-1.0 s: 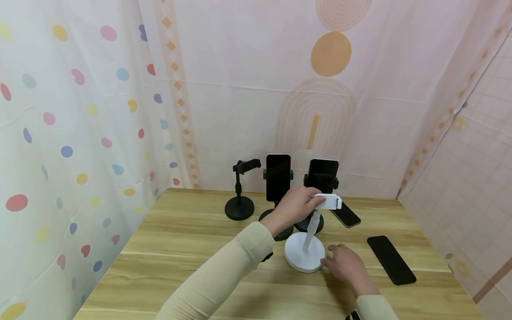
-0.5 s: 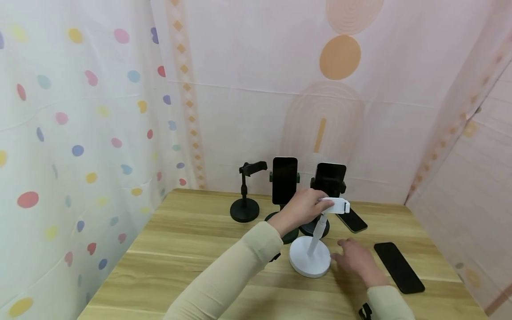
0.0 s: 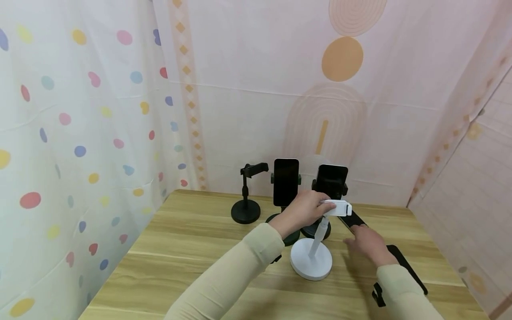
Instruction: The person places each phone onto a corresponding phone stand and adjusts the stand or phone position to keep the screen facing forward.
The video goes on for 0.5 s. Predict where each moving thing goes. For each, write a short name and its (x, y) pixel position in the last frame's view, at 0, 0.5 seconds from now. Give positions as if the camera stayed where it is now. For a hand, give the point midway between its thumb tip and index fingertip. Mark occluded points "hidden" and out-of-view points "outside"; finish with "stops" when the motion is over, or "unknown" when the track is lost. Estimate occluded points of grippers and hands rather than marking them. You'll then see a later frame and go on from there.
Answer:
right hand: (335, 234) (345, 223)

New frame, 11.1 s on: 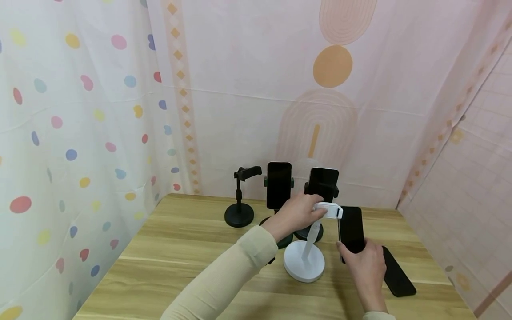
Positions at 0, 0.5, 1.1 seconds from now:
black smartphone with pale green edge: (351, 231) (354, 227) (357, 221)
left hand: (313, 205) (307, 208) (301, 209)
right hand: (338, 240) (338, 235) (341, 229)

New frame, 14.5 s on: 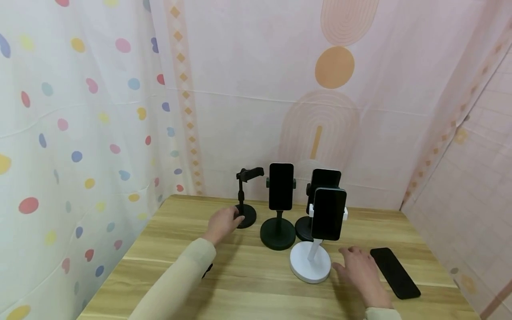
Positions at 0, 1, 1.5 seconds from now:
left hand: (230, 216) (227, 191) (231, 187)

